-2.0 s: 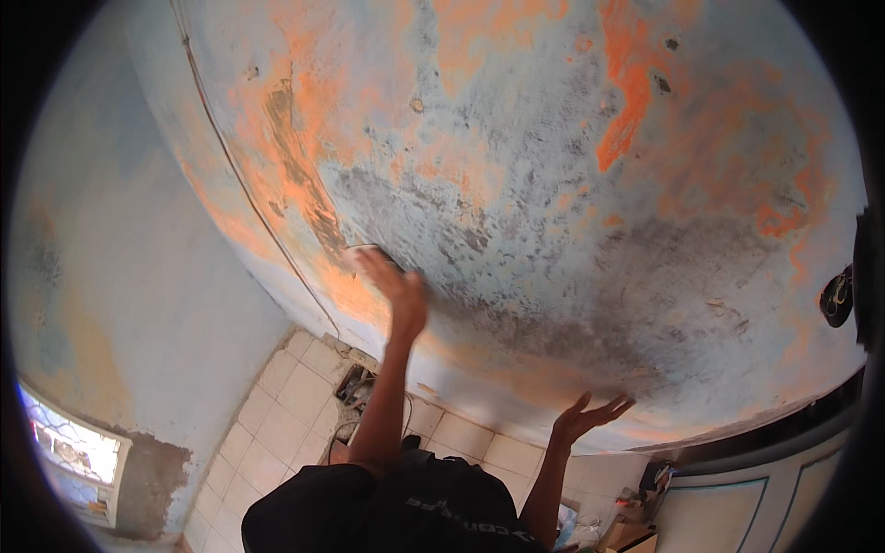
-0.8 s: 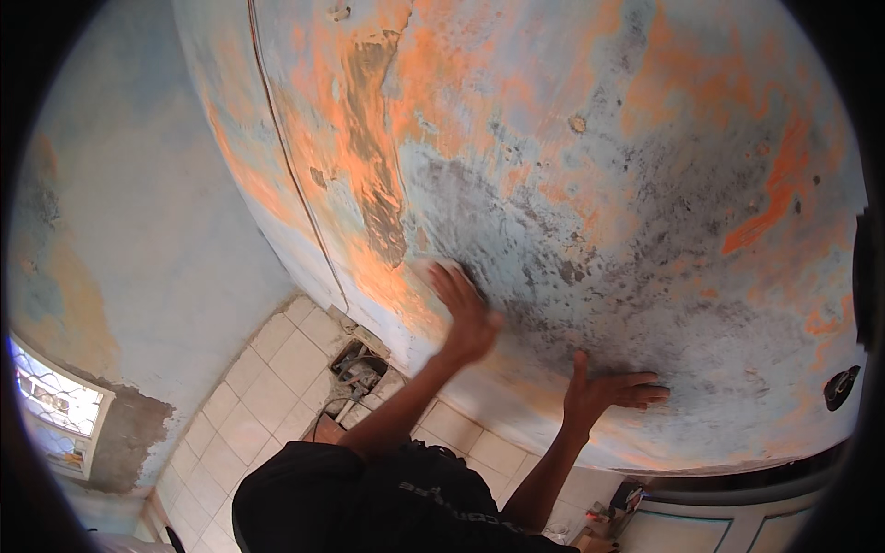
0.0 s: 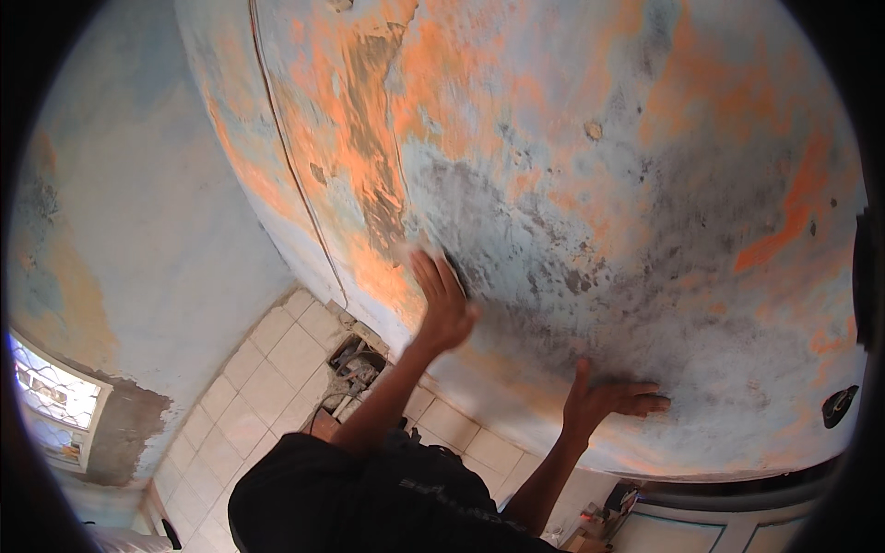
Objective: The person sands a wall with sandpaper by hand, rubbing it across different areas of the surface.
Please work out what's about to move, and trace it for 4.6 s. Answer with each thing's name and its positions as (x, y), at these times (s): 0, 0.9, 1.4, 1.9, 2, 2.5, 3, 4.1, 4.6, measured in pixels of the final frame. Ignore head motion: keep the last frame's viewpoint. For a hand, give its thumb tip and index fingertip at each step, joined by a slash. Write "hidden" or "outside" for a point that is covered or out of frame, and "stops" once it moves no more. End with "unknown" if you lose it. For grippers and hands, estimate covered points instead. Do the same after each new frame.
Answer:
beige sandpaper sheet: (431, 263) (404, 183) (428, 239) (432, 269) (419, 230) (427, 267) (427, 276) (436, 278) (432, 271)
left hand: (486, 308)/(437, 256) (480, 257)/(422, 180) (490, 303)/(441, 236) (491, 320)/(451, 263) (485, 293)/(439, 225) (492, 322)/(445, 265) (479, 324)/(442, 268) (490, 338)/(457, 276) (489, 333)/(450, 270)

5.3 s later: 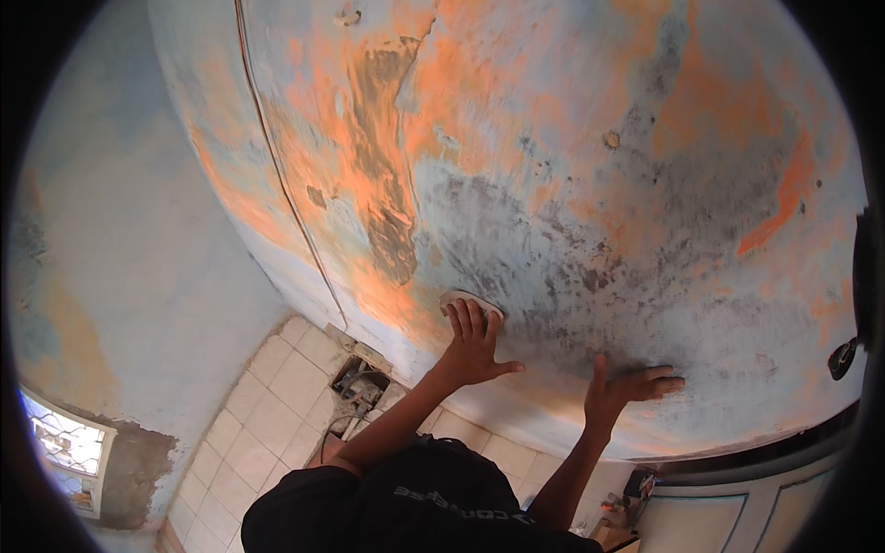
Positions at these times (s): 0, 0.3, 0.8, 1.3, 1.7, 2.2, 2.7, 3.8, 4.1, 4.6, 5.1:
beige sandpaper sheet: (472, 308) (478, 310) (469, 306) (447, 282) (481, 309) (475, 311) (453, 296) (450, 294) (484, 285) (446, 291) (445, 287)
left hand: (518, 364)/(487, 303) (498, 349)/(494, 314) (438, 304)/(450, 296) (430, 281)/(392, 242) (434, 281)/(390, 243) (389, 236)/(375, 211) (390, 233)/(373, 202) (394, 235)/(379, 202) unknown
right hand: (598, 358)/(658, 363) (472, 382)/(485, 351) (434, 343)/(462, 308) (439, 326)/(442, 288) (453, 339)/(469, 304) (445, 336)/(459, 304) (434, 327)/(450, 292) (426, 331)/(447, 290) (432, 313)/(474, 275) (421, 322)/(456, 287) (408, 316)/(445, 283)

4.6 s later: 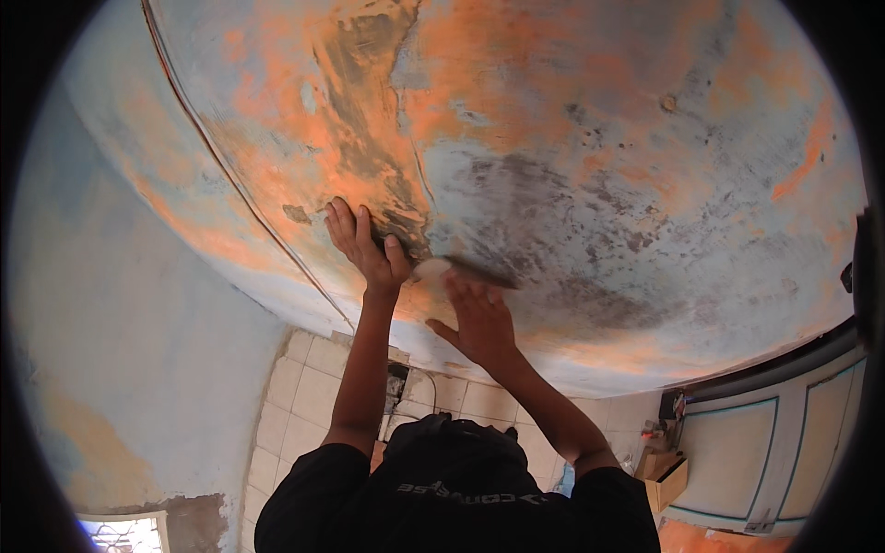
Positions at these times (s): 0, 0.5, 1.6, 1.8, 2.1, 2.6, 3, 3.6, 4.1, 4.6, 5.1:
beige sandpaper sheet: (459, 278) (456, 273) (562, 259) (702, 293) (597, 282) (664, 304) (718, 321) (686, 317) (718, 324) (703, 305) (737, 290)
right hand: (442, 317)/(468, 270) (426, 315)/(455, 269) (512, 290)/(564, 252) (625, 282)/(683, 276) (550, 306)/(604, 274) (620, 316)/(673, 300) (667, 320)/(708, 313) (655, 333)/(698, 314) (691, 332)/(727, 321) (675, 333)/(711, 302) (713, 324)/(741, 291)

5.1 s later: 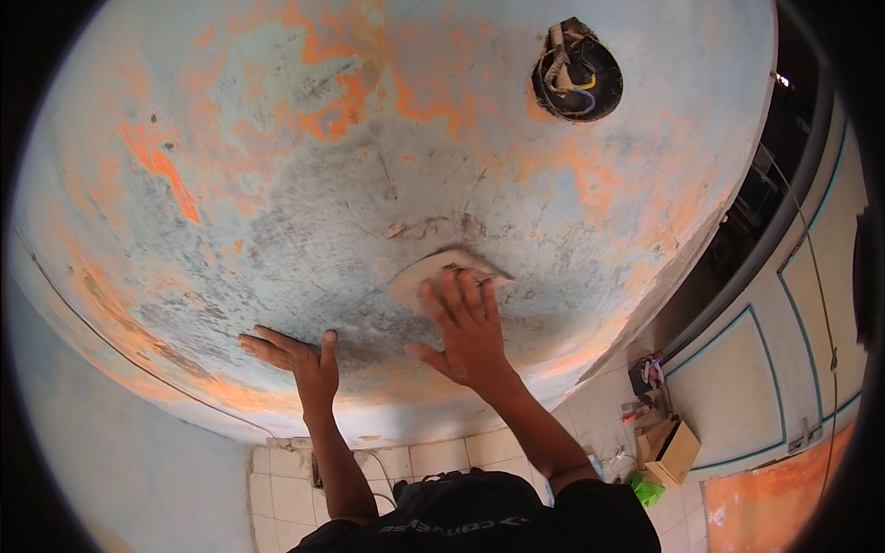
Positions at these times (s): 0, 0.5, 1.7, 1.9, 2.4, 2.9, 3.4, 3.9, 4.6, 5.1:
beige sandpaper sheet: (448, 276) (477, 282) (654, 227) (587, 292) (609, 291) (616, 278) (613, 264) (608, 280) (624, 252) (605, 288)
right hand: (429, 333)/(454, 274) (459, 325)/(484, 262) (587, 262)/(635, 226) (538, 325)/(579, 284) (572, 324)/(597, 279) (583, 321)/(607, 272) (578, 309)/(602, 259) (572, 318)/(593, 272) (585, 299)/(613, 247) (573, 328)/(593, 285)

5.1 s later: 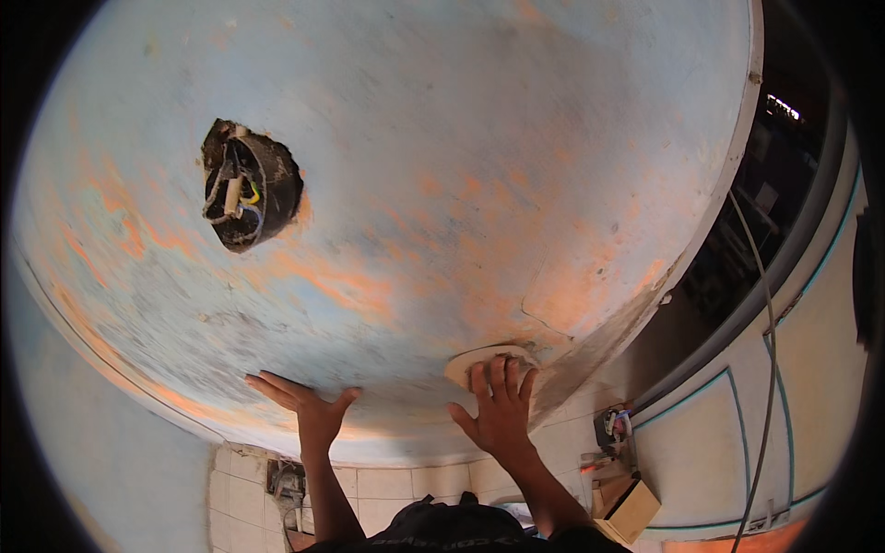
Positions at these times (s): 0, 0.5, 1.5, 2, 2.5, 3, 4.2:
beige sandpaper sheet: (491, 368) (500, 348) (488, 354) (487, 357) (487, 361) (483, 353) (469, 354)
left hand: (361, 390)/(258, 371) (362, 390)/(265, 372) (432, 389)/(337, 370) (425, 389)/(344, 371) (430, 388)/(348, 368) (429, 392)/(348, 370) (434, 392)/(366, 371)
right hand: (446, 405)/(473, 364) (443, 387)/(480, 344) (433, 396)/(470, 348) (433, 394)/(469, 348) (439, 398)/(472, 354) (434, 395)/(468, 345) (426, 396)/(455, 348)

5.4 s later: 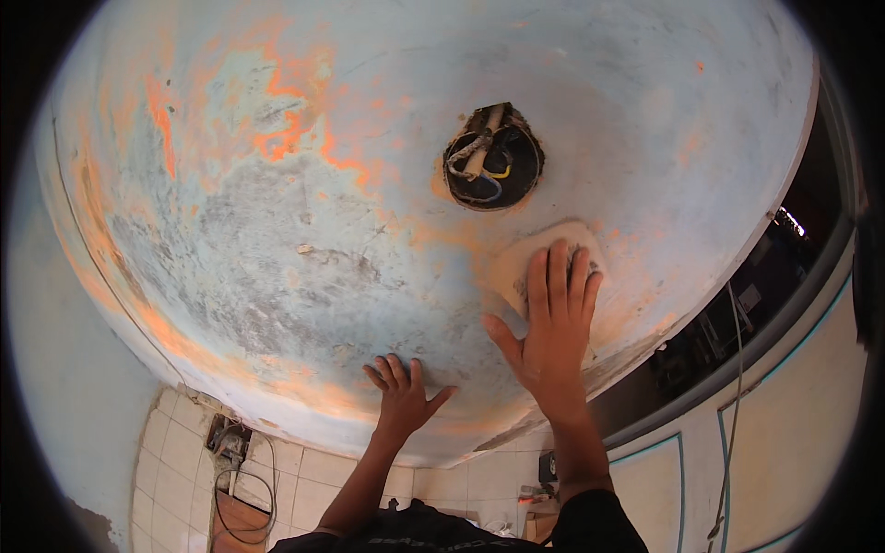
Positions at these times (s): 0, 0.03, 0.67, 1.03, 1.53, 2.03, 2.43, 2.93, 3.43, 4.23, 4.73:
beige sandpaper sheet: (548, 268) (547, 276) (549, 252) (554, 257) (636, 176) (659, 175) (674, 199) (645, 264) (604, 336) (535, 380) (550, 384)
right hand: (490, 311)/(538, 250) (491, 315)/(538, 257) (563, 282)/(529, 249) (565, 288)/(533, 256) (622, 232)/(609, 189) (619, 230)/(612, 186) (623, 247)/(625, 201) (602, 301)/(625, 271) (573, 359)/(589, 335) (515, 393)/(530, 372) (522, 398)/(539, 377)

